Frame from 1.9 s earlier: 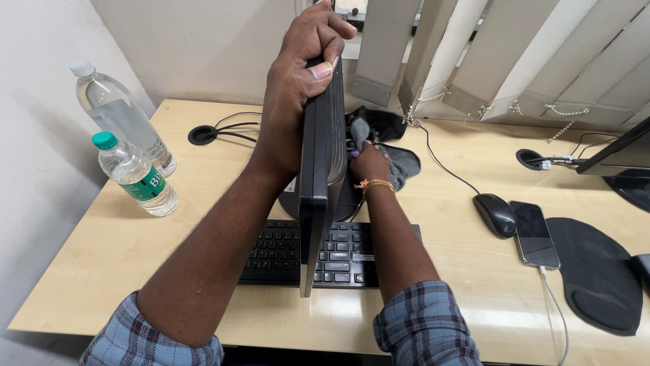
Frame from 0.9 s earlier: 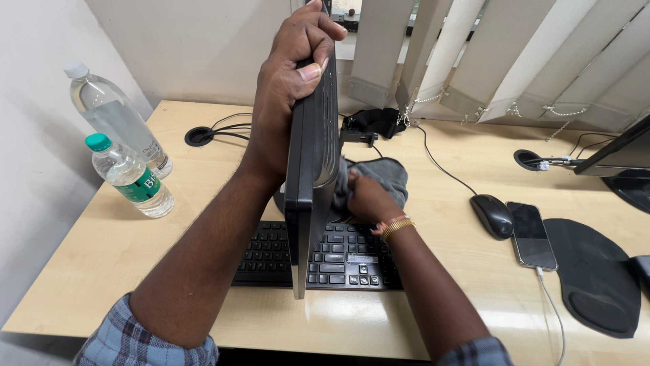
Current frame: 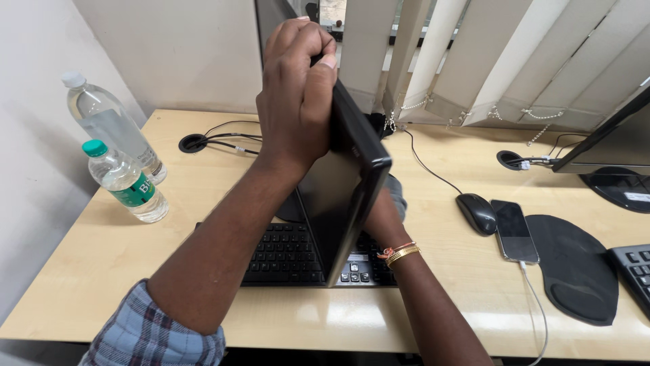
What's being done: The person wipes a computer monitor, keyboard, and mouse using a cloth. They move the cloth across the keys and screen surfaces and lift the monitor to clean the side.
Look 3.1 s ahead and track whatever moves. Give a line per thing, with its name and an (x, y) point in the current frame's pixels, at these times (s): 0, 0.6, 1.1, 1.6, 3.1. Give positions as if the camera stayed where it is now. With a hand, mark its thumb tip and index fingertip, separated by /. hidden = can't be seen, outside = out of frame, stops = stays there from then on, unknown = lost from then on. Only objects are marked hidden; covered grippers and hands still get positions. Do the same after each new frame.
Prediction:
black HP monitor: (323, 153) (327, 129) (320, 113) (317, 100) (312, 85)
grey and purple cloth: (395, 195) (402, 204) (387, 227) (406, 203) (415, 174)
left hand: (329, 64)/(328, 67) (353, 24)/(338, 33) (314, 3)/(299, 31) outside/(295, 30) outside/(301, 30)
right hand: (353, 199)/(354, 188) (395, 193)/(390, 185) (351, 234)/(360, 211) (384, 204)/(388, 185) (418, 132)/(422, 130)

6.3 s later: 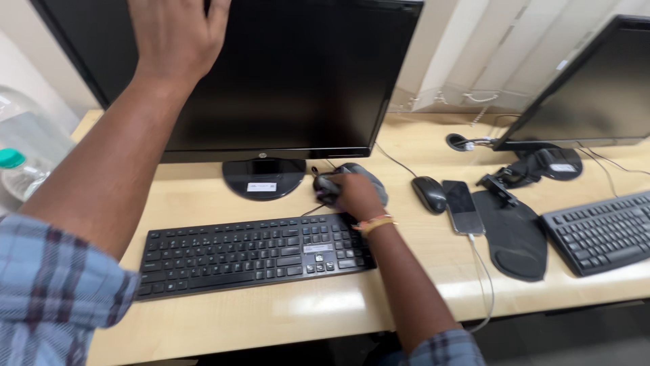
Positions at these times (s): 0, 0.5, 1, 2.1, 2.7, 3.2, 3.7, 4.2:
grey and purple cloth: (350, 184) (398, 203) (378, 198) (289, 223) (370, 221) (278, 226) (315, 225) (329, 239)
right hand: (329, 199)/(325, 180) (382, 218)/(382, 197) (375, 224)/(371, 198) (283, 243)/(279, 223) (358, 233)/(355, 213) (274, 251)/(263, 223) (313, 249)/(303, 228) (318, 262)/(314, 233)

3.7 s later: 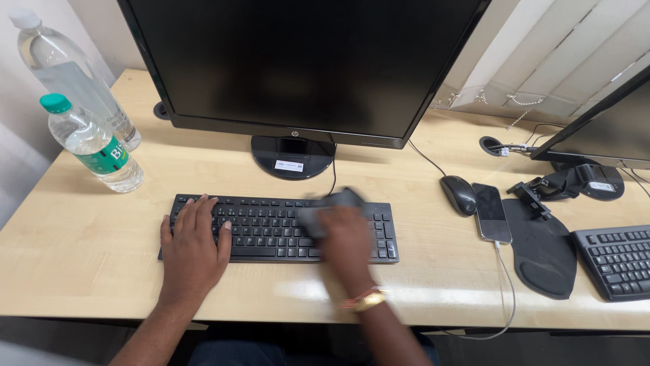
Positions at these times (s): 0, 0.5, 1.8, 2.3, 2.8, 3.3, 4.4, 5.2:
grey and purple cloth: (330, 211) (344, 228) (372, 225) (267, 231) (199, 237) (209, 241) (209, 241) (204, 250)
black strap mount with phone clamp: (554, 187) (554, 187) (554, 187) (554, 187) (554, 187) (547, 188) (323, 166) (190, 149)
left hand: (225, 226)/(211, 201) (227, 224)/(210, 200) (202, 269)/(146, 207) (202, 266)/(151, 207) (185, 267)/(172, 212) (191, 272)/(177, 214) stops
right hand: (327, 235)/(320, 212) (331, 249)/(331, 219) (356, 250)/(357, 224) (259, 254)/(245, 229) (193, 278)/(193, 219) (515, 211)/(533, 201) (333, 187)/(325, 175) (194, 220)/(196, 186)

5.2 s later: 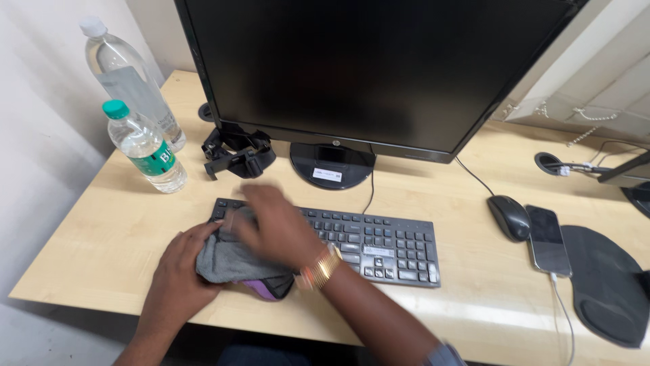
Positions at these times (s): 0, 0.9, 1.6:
grey and purple cloth: (244, 256) (439, 268) (421, 204)
left hand: (232, 280)/(219, 220) (230, 270)/(194, 232) (159, 275)/(141, 251)
right hand: (237, 226)/(240, 191) (452, 310)/(465, 272) (432, 230)/(442, 203)

